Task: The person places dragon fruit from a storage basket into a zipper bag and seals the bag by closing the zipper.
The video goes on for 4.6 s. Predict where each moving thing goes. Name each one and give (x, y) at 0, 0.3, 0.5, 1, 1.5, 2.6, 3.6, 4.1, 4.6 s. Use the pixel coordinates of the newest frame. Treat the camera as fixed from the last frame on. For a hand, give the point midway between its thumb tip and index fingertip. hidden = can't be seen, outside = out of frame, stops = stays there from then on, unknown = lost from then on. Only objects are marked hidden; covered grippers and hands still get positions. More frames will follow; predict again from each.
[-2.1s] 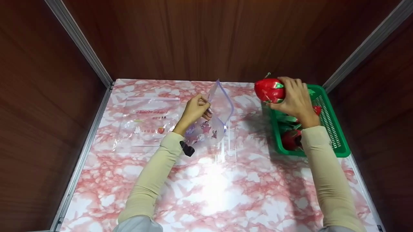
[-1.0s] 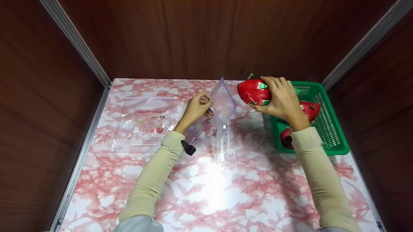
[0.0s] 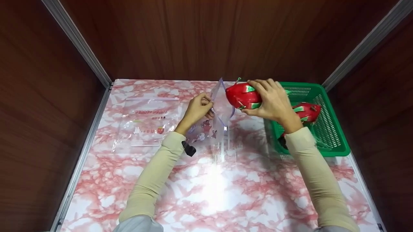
red dragon fruit: (245, 96) (243, 96) (242, 97) (239, 101) (235, 106) (232, 113) (228, 115) (225, 116) (224, 119)
left hand: (216, 101) (217, 100) (218, 101) (218, 101) (219, 100) (223, 102) (227, 104) stops
right hand: (249, 95) (248, 94) (246, 95) (243, 99) (240, 104) (234, 111) (232, 109) (231, 113) (232, 118)

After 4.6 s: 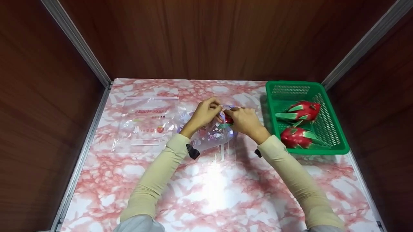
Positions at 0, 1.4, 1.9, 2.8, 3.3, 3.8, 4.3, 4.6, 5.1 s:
clear zipper bag with purple zip and cartoon print: (210, 126) (209, 124) (209, 124) (209, 122) (208, 119) (209, 118) stops
red dragon fruit: (224, 117) (211, 122) (208, 123) (198, 117) (193, 115) (192, 115) (195, 120) (198, 122) (200, 122)
left hand: (226, 105) (223, 103) (222, 103) (225, 101) (224, 100) (225, 100) (223, 99) (222, 97) (221, 96)
right hand: (232, 117) (227, 116) (225, 116) (228, 109) (223, 115) (220, 119) (218, 123) (218, 119) (218, 118)

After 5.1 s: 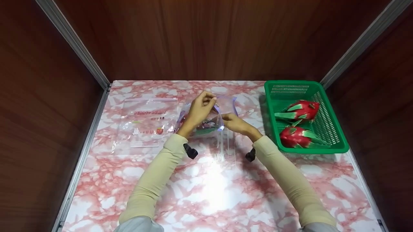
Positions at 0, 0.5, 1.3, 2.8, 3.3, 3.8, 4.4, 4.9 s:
right hand: (217, 118) (221, 117) (230, 105) (251, 93) (257, 93) (266, 91) (274, 90) (282, 89)

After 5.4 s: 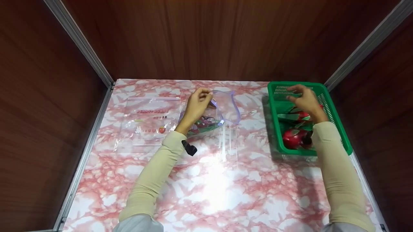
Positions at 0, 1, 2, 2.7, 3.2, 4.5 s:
right hand: (290, 91) (297, 95) (304, 100) (308, 101) (312, 102) (313, 113)

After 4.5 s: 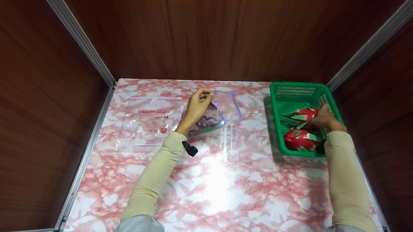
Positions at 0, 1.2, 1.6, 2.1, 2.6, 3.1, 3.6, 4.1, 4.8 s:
red dragon fruit: (307, 117) (306, 116) (305, 116) (305, 116) (306, 114) (308, 110) (309, 107) (310, 104) (308, 98)
right hand: (315, 114) (310, 117) (310, 117) (310, 115) (307, 112) (310, 110) (313, 106) (312, 103) (310, 97)

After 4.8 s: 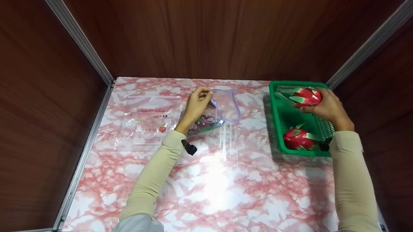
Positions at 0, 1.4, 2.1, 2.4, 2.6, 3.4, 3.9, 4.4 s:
red dragon fruit: (308, 97) (302, 92) (299, 92) (297, 92) (296, 92) (292, 92) (288, 93) (284, 95)
right hand: (310, 96) (304, 91) (301, 90) (300, 90) (299, 90) (293, 90) (290, 91) (285, 92)

